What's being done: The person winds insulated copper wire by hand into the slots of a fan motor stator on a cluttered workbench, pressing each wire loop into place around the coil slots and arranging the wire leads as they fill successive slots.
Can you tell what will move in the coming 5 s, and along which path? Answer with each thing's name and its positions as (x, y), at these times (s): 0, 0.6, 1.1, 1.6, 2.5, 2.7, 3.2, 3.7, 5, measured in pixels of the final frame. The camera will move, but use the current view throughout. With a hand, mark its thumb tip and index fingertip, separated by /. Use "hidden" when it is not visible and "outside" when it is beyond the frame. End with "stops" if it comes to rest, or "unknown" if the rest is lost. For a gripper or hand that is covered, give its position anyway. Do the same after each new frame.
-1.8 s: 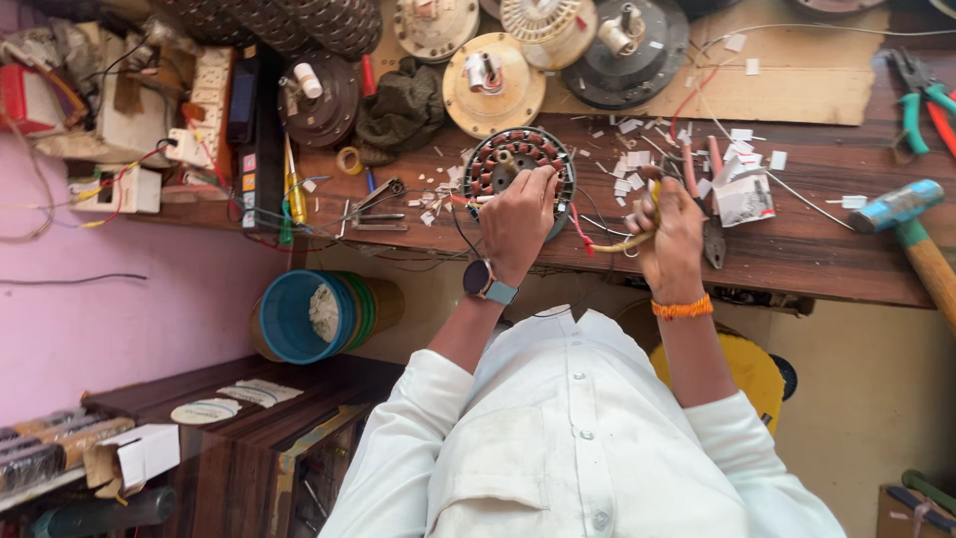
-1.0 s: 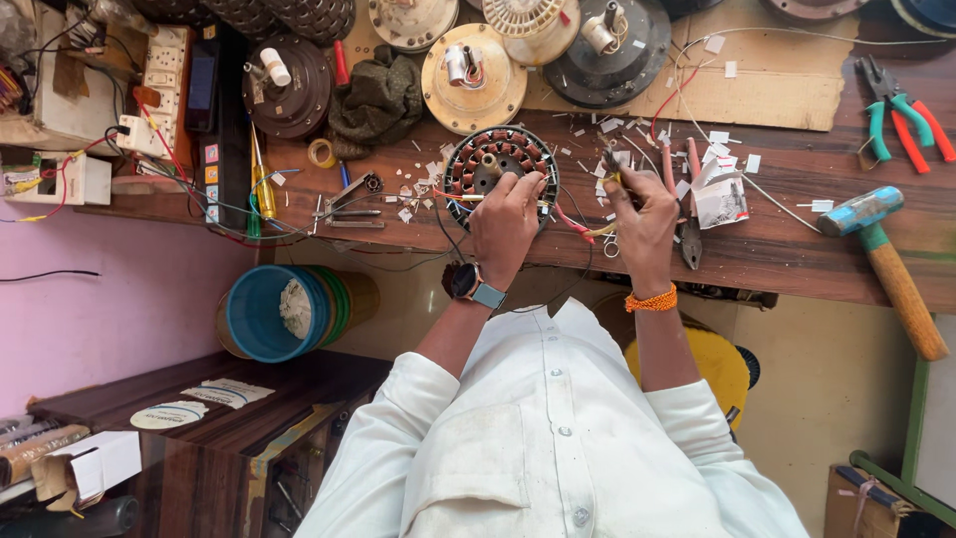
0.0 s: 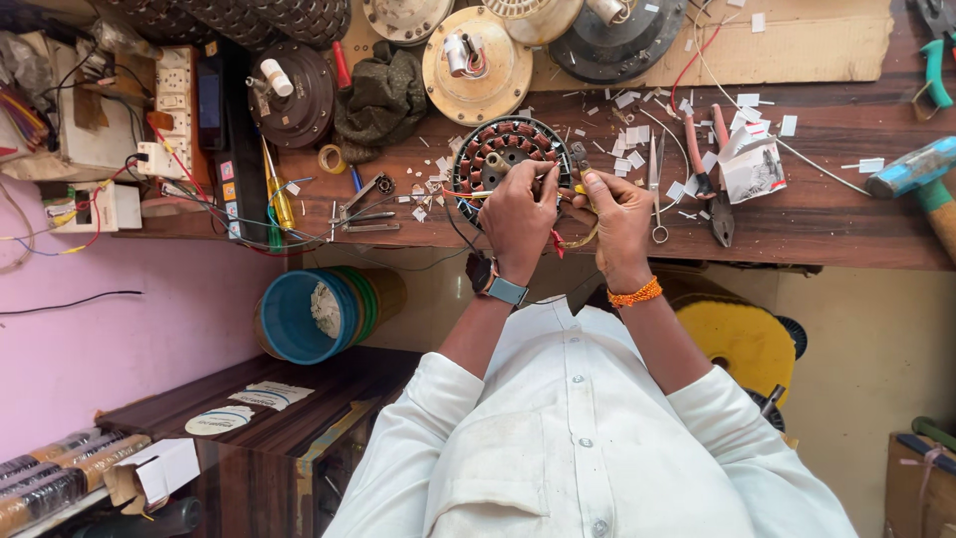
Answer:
yellow-handled soldering tool with cable: (581, 176) (574, 175) (572, 174) (570, 175) (569, 172) (568, 173) (568, 173) (568, 173) (593, 158)
left hand: (555, 170)/(547, 165) (551, 169)/(544, 167) (550, 170)/(543, 167) (547, 166)/(540, 165) (547, 168)/(541, 165) (548, 167)/(540, 166) (548, 168)/(537, 170) (547, 167)/(538, 167) (541, 195)/(539, 180)

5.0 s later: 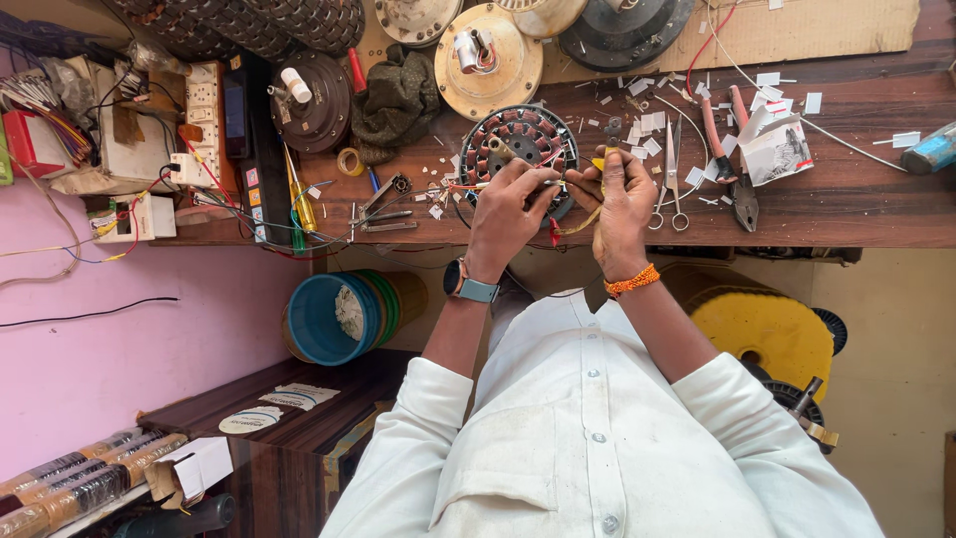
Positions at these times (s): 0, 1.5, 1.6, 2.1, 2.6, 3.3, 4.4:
yellow-handled soldering tool with cable: (609, 151) (582, 180) stops
left hand: (557, 189)/(555, 174) (562, 172)/(548, 175) stops
right hand: (614, 154)/(601, 152) (582, 180)/(577, 178) stops

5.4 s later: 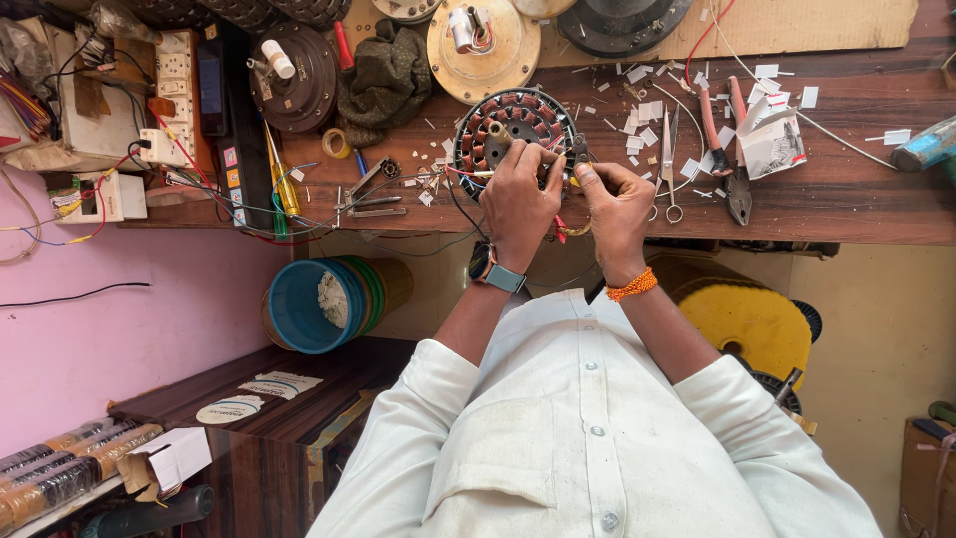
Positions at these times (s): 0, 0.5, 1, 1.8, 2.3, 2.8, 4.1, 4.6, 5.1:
yellow-handled soldering tool with cable: (581, 167) (578, 164) (573, 163) (590, 174) (592, 196) (591, 195) (594, 188) stops
left hand: (565, 159)/(546, 165) (556, 161)/(547, 141) (541, 180)/(539, 170) (553, 153)/(546, 145) (567, 167)/(558, 162) (574, 170)/(563, 169) stops
right hand: (582, 168)/(578, 166) (579, 165)/(573, 164) (573, 163)/(565, 164) (596, 169)/(586, 166) (599, 186)/(585, 182) (593, 186)/(586, 185) (597, 178)/(591, 178) stops

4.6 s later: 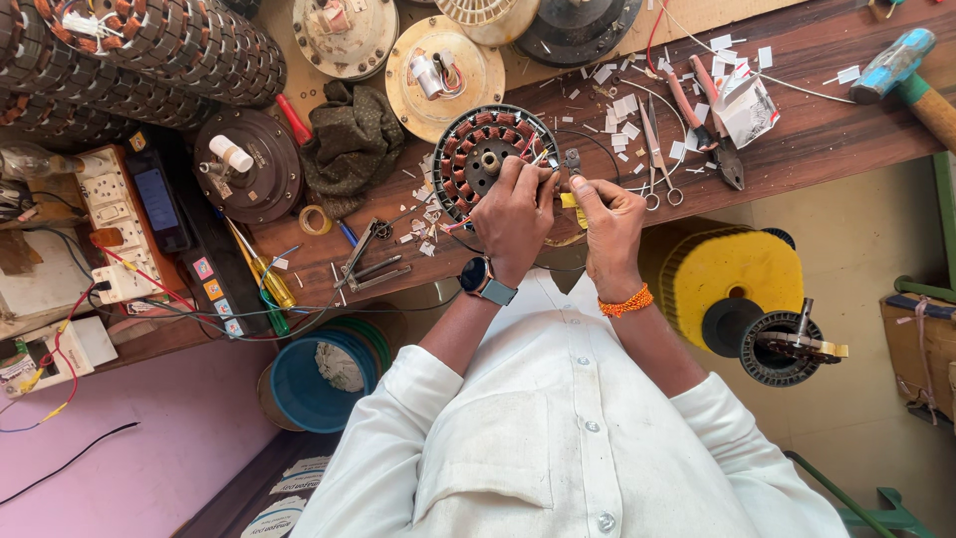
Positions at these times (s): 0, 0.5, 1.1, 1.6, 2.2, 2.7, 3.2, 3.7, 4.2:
yellow-handled soldering tool with cable: (575, 191) (575, 190) (575, 187) (577, 187) (576, 185) (577, 185) (587, 182) (600, 174) (595, 172)
left hand: (557, 176)/(544, 178) (558, 174)/(543, 177) (558, 172)/(545, 174) (561, 172)/(546, 173) (559, 171)/(544, 172) (560, 171)/(547, 172) (563, 171)/(549, 169) (523, 204)/(515, 198) (515, 234)/(508, 230)
right hand: (577, 181)/(567, 181) (576, 179)/(566, 179) (576, 177)/(568, 181) (578, 177)/(569, 180) (577, 175)/(569, 179) (578, 175)/(569, 178) (590, 173)/(577, 179) (602, 160)/(585, 168) (603, 159)/(581, 167)

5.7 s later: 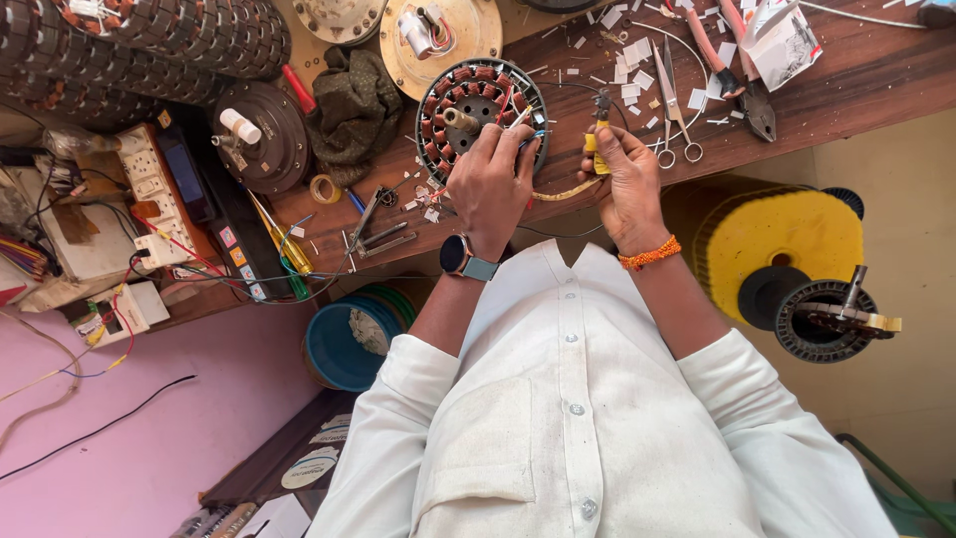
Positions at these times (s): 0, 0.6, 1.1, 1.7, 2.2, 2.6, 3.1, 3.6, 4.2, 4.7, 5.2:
yellow-handled soldering tool with cable: (599, 136) (616, 122) (618, 120) (668, 109) (612, 122) (627, 123) (607, 134) (588, 152) stops
left hand: (536, 141)/(526, 131) (545, 136)/(536, 133) (556, 139)/(544, 139) (562, 135)/(549, 135) (559, 137)/(549, 130) (561, 134)/(549, 136) (557, 143)/(546, 141) stops
right hand: (604, 131)/(595, 131) (624, 116)/(612, 118) (579, 124)/(579, 124) (620, 106)/(623, 99) (569, 124)/(579, 119) (610, 118)/(609, 131) (612, 126)/(600, 126) (589, 145)/(581, 150) stops

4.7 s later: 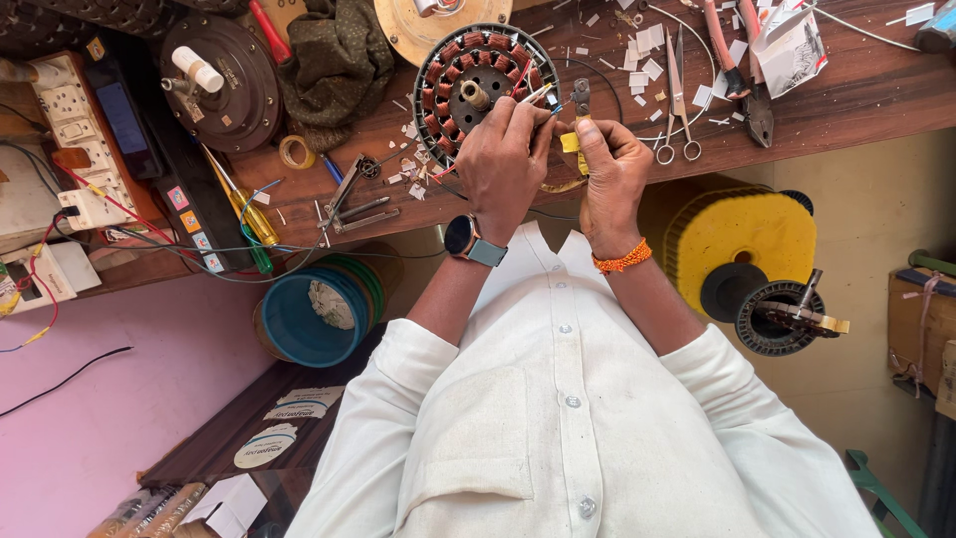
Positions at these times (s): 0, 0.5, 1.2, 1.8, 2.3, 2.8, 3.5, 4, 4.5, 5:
yellow-handled soldering tool with cable: (580, 133) (578, 131) (579, 131) (580, 133) (579, 132) (592, 128) (592, 110) (590, 150) stops
left hand: (555, 119)/(539, 123) (553, 118)/(537, 120) (552, 119)/(536, 122) (553, 119)/(538, 122) (553, 120)/(537, 121) (558, 117)/(544, 107) (545, 88)/(536, 76) (557, 88)/(547, 80) (565, 82)/(553, 79) (565, 83)/(553, 77)
right hand: (584, 123)/(574, 126) (582, 123)/(573, 126) (580, 123)/(571, 127) (582, 125)/(573, 130) (582, 124)/(573, 130) (593, 118)/(584, 124) (596, 90)/(598, 85) (607, 68)/(601, 49) (585, 74)/(586, 56) (568, 39)/(566, 17)

